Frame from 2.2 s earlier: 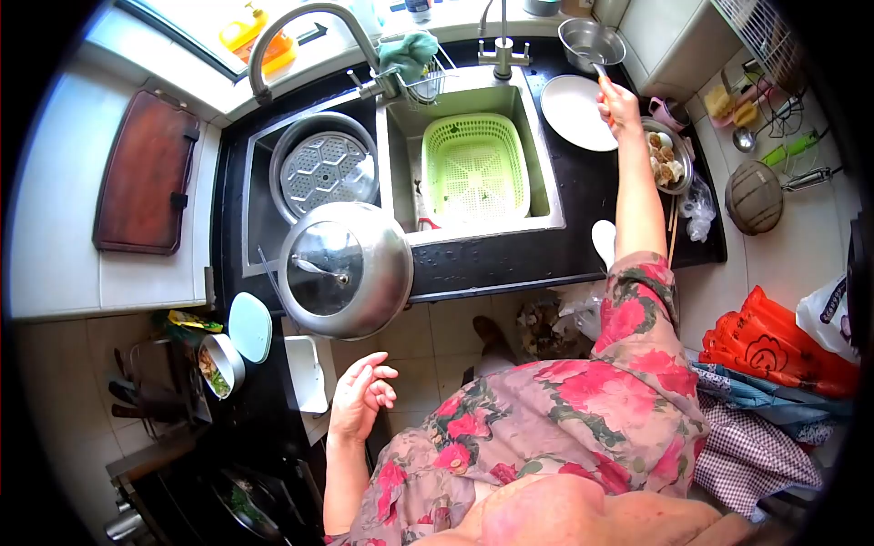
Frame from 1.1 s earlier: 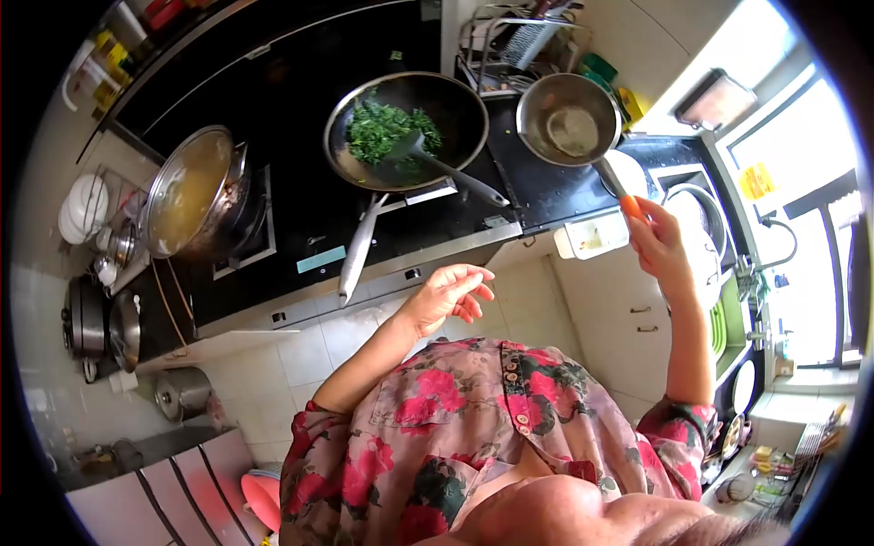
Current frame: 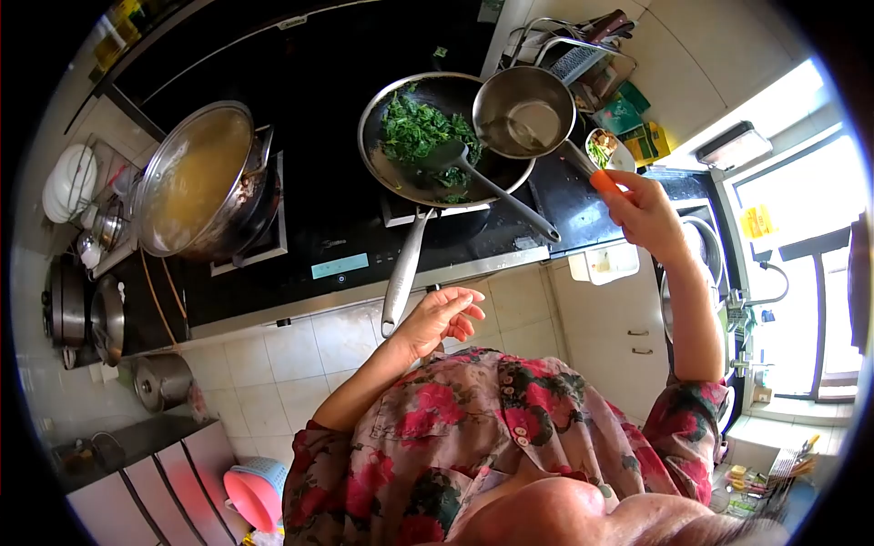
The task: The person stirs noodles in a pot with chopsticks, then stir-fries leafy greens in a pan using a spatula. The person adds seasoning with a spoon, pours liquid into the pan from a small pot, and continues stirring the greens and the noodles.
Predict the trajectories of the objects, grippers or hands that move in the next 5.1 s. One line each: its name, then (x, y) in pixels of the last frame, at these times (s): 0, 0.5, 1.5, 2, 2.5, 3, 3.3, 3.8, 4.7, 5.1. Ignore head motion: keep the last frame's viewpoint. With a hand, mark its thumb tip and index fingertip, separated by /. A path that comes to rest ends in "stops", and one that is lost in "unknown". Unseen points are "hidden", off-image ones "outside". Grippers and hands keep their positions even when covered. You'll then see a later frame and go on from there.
small steel saucepan with orange handle: (524, 113) (494, 75) (794, 373) (777, 397) (764, 391) (767, 403) hidden hidden hidden hidden
pair of long wooden chopsticks: (164, 293) (164, 293) (164, 293) (164, 293) (164, 293) (164, 293) (164, 293) (164, 293) (148, 283) (147, 275)
left hand: (468, 295)/(481, 300) (474, 298)/(487, 302) (707, 349)/(699, 352) (748, 370)/(741, 375) (754, 376)/(746, 379) (735, 373)/(729, 375) (633, 412)/(633, 405) (280, 382)/(295, 381) (163, 305)/(162, 310) (170, 283)/(166, 290)
right hand: (608, 195)/(600, 181) (528, 123)/(533, 124) (766, 400)/(760, 397) (759, 405)/(752, 404) (747, 400)/(742, 400) (739, 374)/(743, 366) (666, 346)/(668, 328) (438, 406)/(425, 395) (255, 396)/(255, 385) (248, 396)/(248, 385)

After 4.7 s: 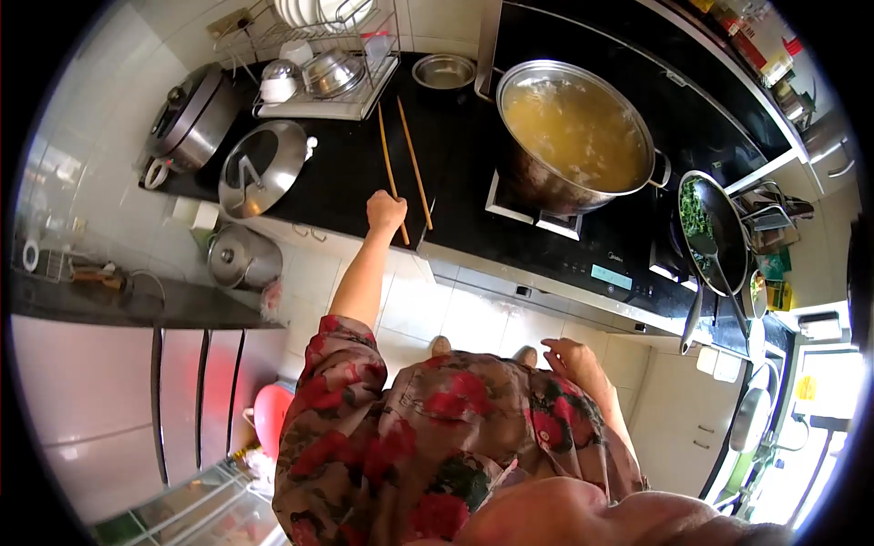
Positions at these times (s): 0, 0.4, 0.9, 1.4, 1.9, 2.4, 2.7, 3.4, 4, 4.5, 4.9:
pair of long wooden chopsticks: (403, 167) (407, 158) (427, 224) (644, 342) (719, 274) (684, 147) (681, 149) (657, 180) (675, 149) (616, 197) (613, 194)
left hand: (398, 199)/(390, 203) (430, 185)/(413, 187) (423, 230)/(430, 235) (645, 358)/(646, 352) (686, 337)/(687, 337) (616, 320)/(623, 314) (594, 290)/(600, 286) (581, 259)/(587, 259) (596, 291)/(599, 290) (574, 279)/(578, 280) (575, 284)/(578, 287)
right hand: (548, 357)/(545, 346) (547, 356)/(545, 344) (592, 355)/(592, 339) (626, 402)/(662, 389) (742, 328)/(746, 319) (721, 124)/(716, 135) (726, 124)/(714, 133) (724, 195)/(706, 191) (715, 95)/(705, 116) (638, 238)/(641, 234) (621, 252)/(623, 227)

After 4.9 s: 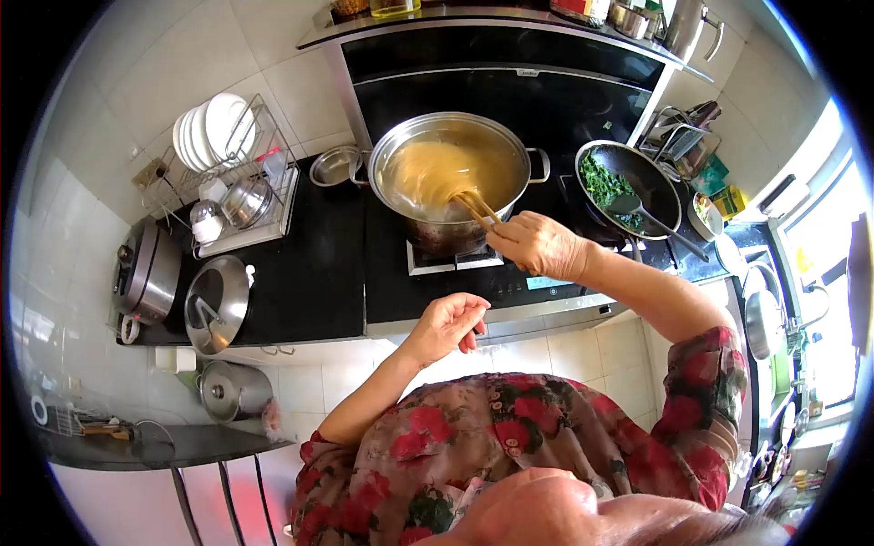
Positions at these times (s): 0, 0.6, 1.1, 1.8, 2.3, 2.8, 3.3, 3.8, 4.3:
pair of long wooden chopsticks: (482, 214) (559, 182) (551, 143) (538, 208) (513, 228) (488, 205) (487, 219) stops
gray spatula: (655, 224) (655, 224) (655, 224) (655, 224) (655, 224) (655, 224) (670, 207) (694, 210) (665, 169)
left hand: (481, 307)/(490, 307) (495, 311)/(502, 313) (473, 316)/(481, 319) (521, 323)/(525, 325) (501, 321)/(507, 323) (485, 296)/(493, 295) (549, 307)/(551, 313) (645, 276)/(648, 284) (627, 269)/(627, 275)
right hand: (512, 260)/(499, 238) (628, 157)/(614, 164) (575, 96)/(569, 113) (582, 196)/(564, 200) (548, 225)/(531, 221) (492, 187)/(493, 196) (671, 241)/(677, 226) (698, 238)/(692, 223) (653, 199)/(649, 199)

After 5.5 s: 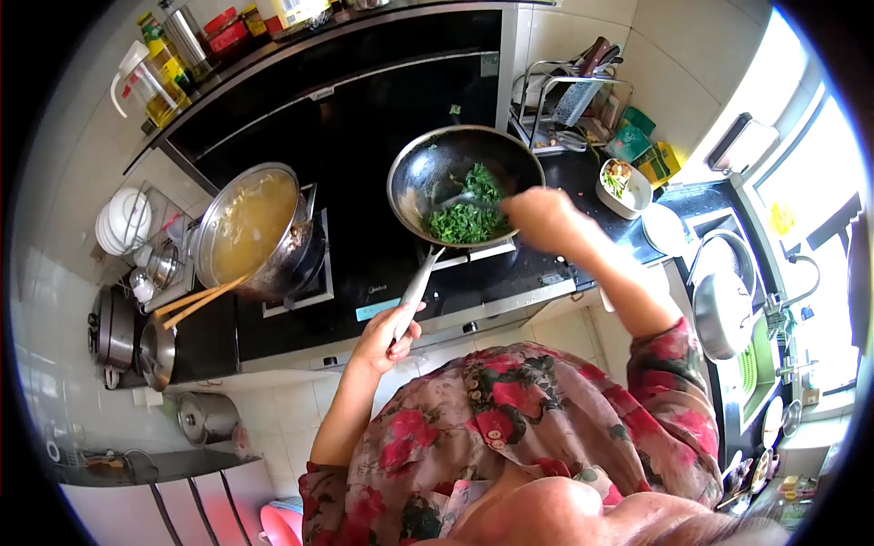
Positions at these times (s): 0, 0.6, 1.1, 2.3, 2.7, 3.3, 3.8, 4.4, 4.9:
gray spatula: (485, 203) (518, 204) (539, 166) (464, 201) (493, 199) (475, 220) (472, 200) (498, 210) (506, 223)
left hand: (404, 307)/(422, 308) (414, 310)/(432, 312) (414, 311)/(431, 312) (410, 312)/(429, 313) (408, 312)/(424, 317) (409, 313)/(429, 316) (401, 320)/(428, 329) (464, 334)/(462, 336) (476, 324)/(474, 322)
right hand: (524, 221)/(518, 220) (557, 205)/(556, 204) (582, 165)/(582, 164) (505, 230)/(504, 227) (531, 220)/(532, 218) (519, 236)/(519, 236) (517, 218)/(513, 210) (550, 233)/(538, 219) (576, 264)/(575, 240)

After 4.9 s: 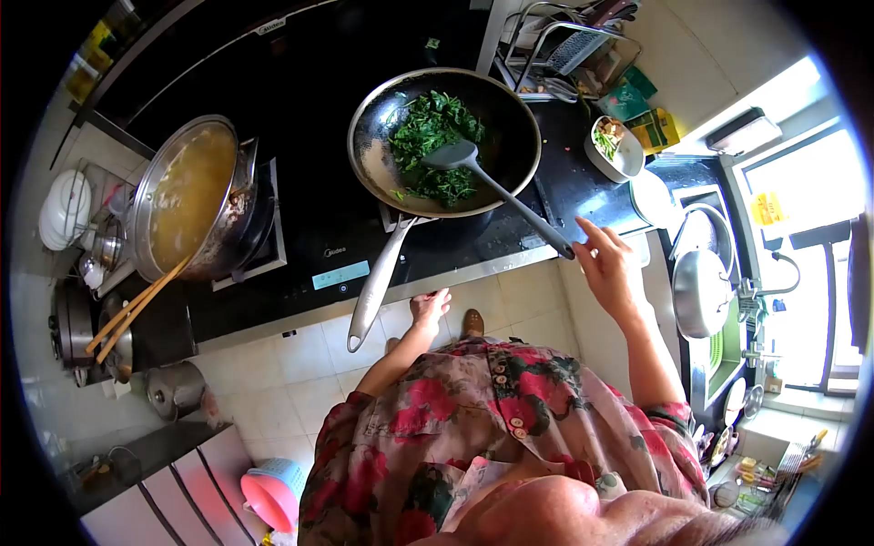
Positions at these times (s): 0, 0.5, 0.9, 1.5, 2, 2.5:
gray spatula: (497, 190) (488, 178) (463, 126) (420, 161) (467, 206) (339, 323)
steel-handled frying pan of leafy greens: (444, 143) (444, 143) (437, 144) (413, 155) (421, 166) (421, 166)
left hand: (447, 287)/(443, 284) (427, 321)/(428, 329) (328, 309)/(367, 322) (348, 323)/(368, 324) (312, 336)/(320, 321) (252, 387)/(262, 371)
right hand: (577, 249)/(580, 220) (540, 240)/(527, 205) (502, 166)/(499, 163) (478, 194)/(471, 185) (533, 246)/(526, 213) (330, 386)/(297, 355)

